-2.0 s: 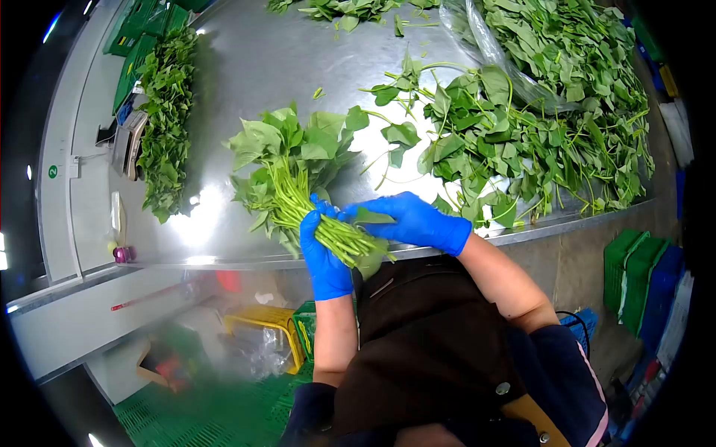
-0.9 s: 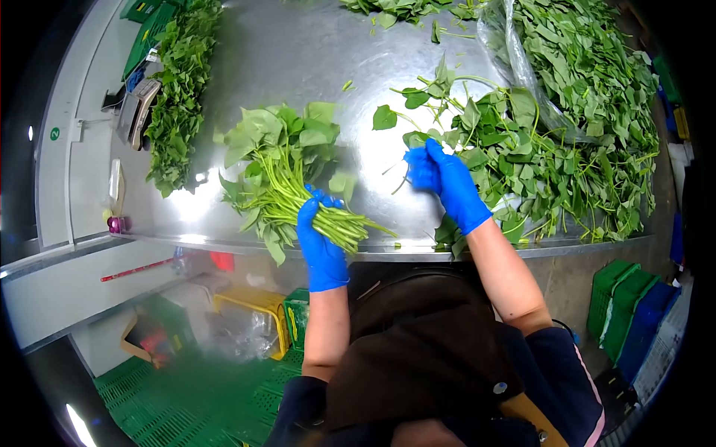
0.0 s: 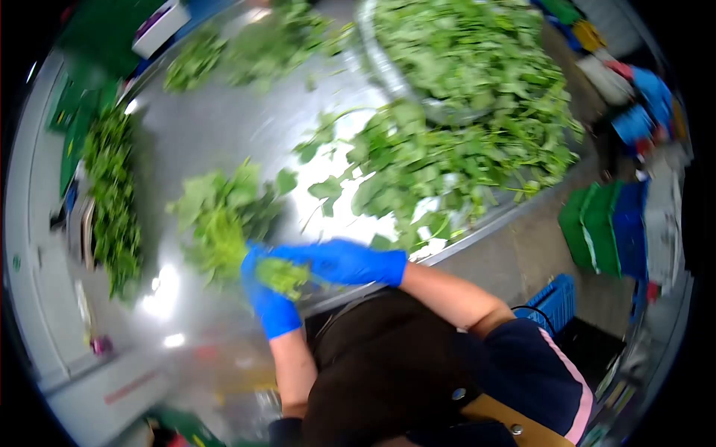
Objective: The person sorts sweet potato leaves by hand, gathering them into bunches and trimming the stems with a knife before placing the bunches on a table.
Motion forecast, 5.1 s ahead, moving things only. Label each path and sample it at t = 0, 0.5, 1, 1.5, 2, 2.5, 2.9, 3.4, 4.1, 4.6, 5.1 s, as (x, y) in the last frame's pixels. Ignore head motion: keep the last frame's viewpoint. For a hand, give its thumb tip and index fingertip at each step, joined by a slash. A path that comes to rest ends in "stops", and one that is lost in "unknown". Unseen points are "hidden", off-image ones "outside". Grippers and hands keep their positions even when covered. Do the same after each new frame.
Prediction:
bunch of sweet potato leaves: (233, 229) (237, 221) (252, 240) (249, 250) (246, 254) (319, 267) (329, 264) (337, 261) (280, 213) (259, 253) (195, 294)
left hand: (254, 254)/(264, 249) (259, 246)/(266, 239) (290, 278)/(295, 261) (287, 291)/(285, 267) (288, 284)/(270, 273) (286, 281)/(275, 267) (289, 269)/(280, 254) (294, 267)/(287, 250) (284, 287)/(280, 263) (278, 309)/(278, 286) (196, 350)/(196, 344)
right hand: (308, 271)/(287, 252) (379, 234)/(378, 203) (369, 288)/(357, 273) (332, 310)/(313, 294) (338, 197)/(306, 205) (334, 191)/(299, 197) (350, 189)/(316, 191) (347, 210)/(322, 199) (390, 179)/(374, 199) (312, 282)/(295, 278) (185, 336)/(160, 341)

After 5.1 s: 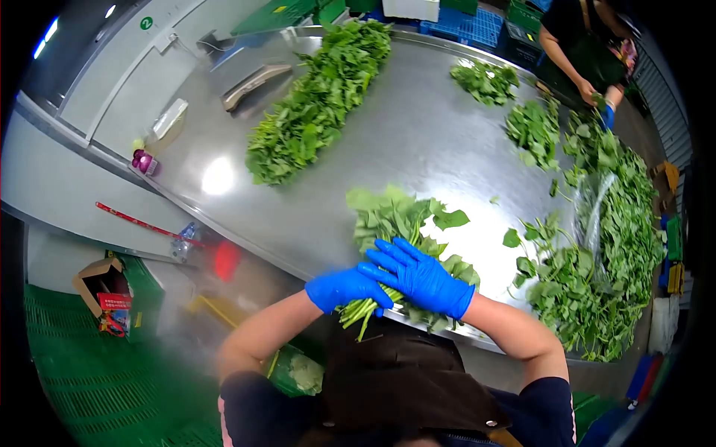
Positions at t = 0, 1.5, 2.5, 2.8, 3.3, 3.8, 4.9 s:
bunch of sweet potato leaves: (401, 251) (257, 167) (286, 190) (286, 190) hidden hidden hidden
pile of loose leaf scraps: (565, 285) (565, 285) (565, 285) (565, 285) (565, 285) (565, 285) (562, 301)
left hand: (389, 305)/(391, 298) (238, 171)/(235, 169) (273, 170)/(250, 161) (453, 211)/(442, 186) (507, 277)/(505, 254) (546, 244)/(537, 227) (577, 278)/(584, 265)
right hand: (394, 284)/(364, 265) (227, 136)/(231, 123) (416, 347)/(410, 330) (520, 391)/(521, 378) (546, 370)/(549, 363) (588, 341)/(588, 335) (593, 323)/(607, 306)

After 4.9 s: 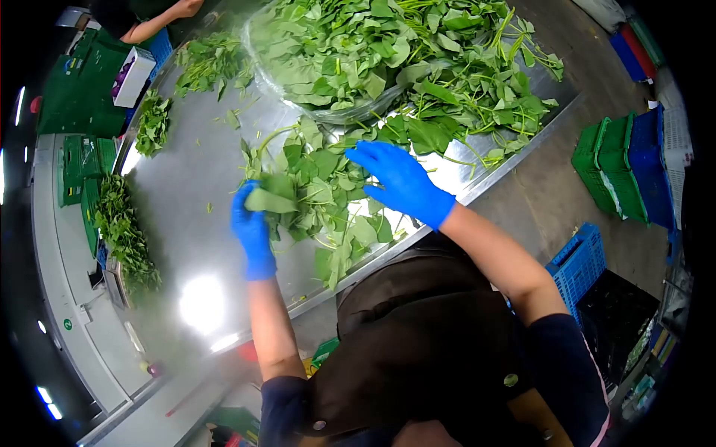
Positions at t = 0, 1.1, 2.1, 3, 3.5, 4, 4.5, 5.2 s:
pile of loose leaf scraps: (336, 190) (339, 196) (331, 195) (358, 202) (390, 173) (459, 116) (484, 116) (481, 124)
curved knife with wooden handle: hidden (340, 184) (347, 166) (367, 187) (325, 212) (448, 134) (479, 123) (495, 119)
bunch of sweet potato leaves: hidden hidden hidden hidden hidden (509, 47) (509, 47) (490, 55)
left hand: (263, 204)/(254, 185) (283, 229)/(274, 211) (238, 182)/(228, 178) (262, 208)/(256, 199) (361, 258)/(331, 223) (459, 186)/(446, 149) (517, 52)/(505, 43) (500, 70)/(480, 45)
right hand: (369, 187)/(351, 156) (393, 156)/(380, 148) (364, 168)/(377, 171) (387, 212)/(383, 206) (334, 227)/(335, 208) (455, 145)/(453, 138) (487, 135)/(476, 125) (500, 135)/(492, 127)

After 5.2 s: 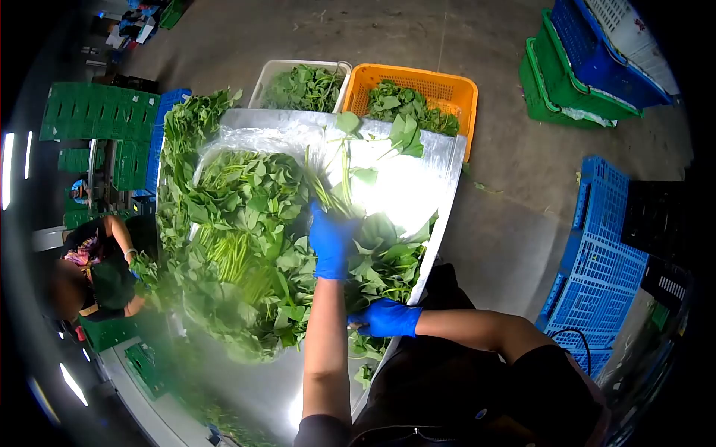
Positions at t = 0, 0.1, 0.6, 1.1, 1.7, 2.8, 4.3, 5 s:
pile of loose leaf scraps: (380, 263) (378, 263) (381, 262) (376, 257) (365, 145) hidden hidden hidden
curved knife with wooden handle: (351, 325) (349, 325) (359, 324) (354, 318) (385, 179) (373, 292) stops
bunch of sweet potato leaves: (333, 207) (333, 208) (335, 204) (300, 209) (236, 366) (284, 384) (291, 376) (307, 380)
left hand: (352, 217)/(320, 203) (353, 219)/(322, 204) (353, 207)/(330, 201) (320, 215)/(295, 195) (227, 369)/(227, 360) (301, 380)/(277, 366) (293, 383)/(263, 373) (304, 372)/(299, 351)
right hand: (364, 331)/(357, 325) (365, 331)/(357, 324) (361, 330)/(361, 324) (361, 327)/(358, 320) (389, 192)/(378, 183) (264, 362)/(261, 354) (271, 368)/(268, 358) (281, 360)/(284, 356)

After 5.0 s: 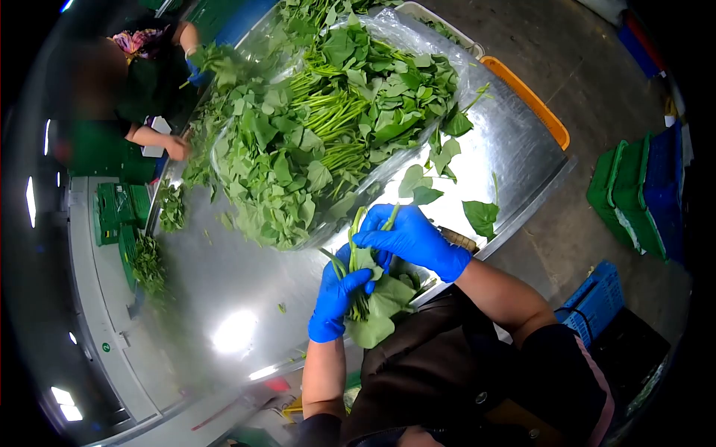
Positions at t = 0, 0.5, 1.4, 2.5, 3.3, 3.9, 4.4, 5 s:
bunch of sweet potato leaves: (369, 282) (375, 283) (205, 110) (321, 119) (326, 111) (362, 170) (361, 150) (359, 161)
left hand: (369, 270)/(371, 244) (382, 282)/(378, 253) (134, 89)/(178, 53) (284, 89)/(301, 83) (313, 100)/(318, 92) (339, 159)/(352, 150) (343, 121)/(349, 115) (331, 130)/(335, 121)
right hand: (363, 240)/(364, 238) (360, 254)/(349, 243) (353, 72)/(332, 50) (333, 37)/(323, 19) (341, 113)/(317, 86) (361, 62)/(378, 27) (365, 84)/(366, 37) (364, 86)/(368, 40)

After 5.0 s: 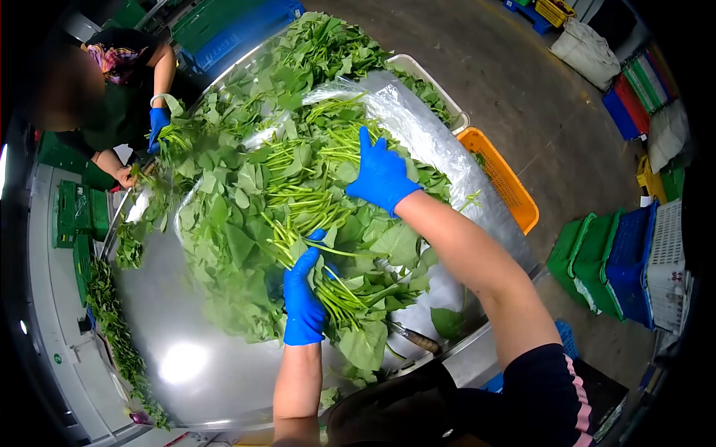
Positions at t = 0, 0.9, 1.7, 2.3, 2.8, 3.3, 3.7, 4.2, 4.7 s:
curved knife with wooden handle: (405, 333) (405, 333) (405, 333) (405, 333) (405, 333) (405, 333) (406, 352) (239, 380) (237, 370)
bunch of sweet potato leaves: (341, 293) (345, 300) (276, 426) (223, 399) (225, 396) (231, 393) (227, 392) stops
left hand: (315, 254)/(318, 238) (320, 252)/(323, 237) (299, 442)/(277, 403) (212, 384)/(207, 370) (222, 385)/(204, 370) (242, 385)/(206, 371) (242, 383)/(202, 371) (237, 380)/(204, 370) (232, 379)/(211, 370)
right hand: (353, 190)/(368, 130) (472, 195)/(489, 121) outside (231, 417)/(226, 391) (242, 416)/(237, 390) (344, 371)/(341, 358) (405, 381)/(410, 371) (234, 393)/(229, 384) (231, 381)/(232, 374)

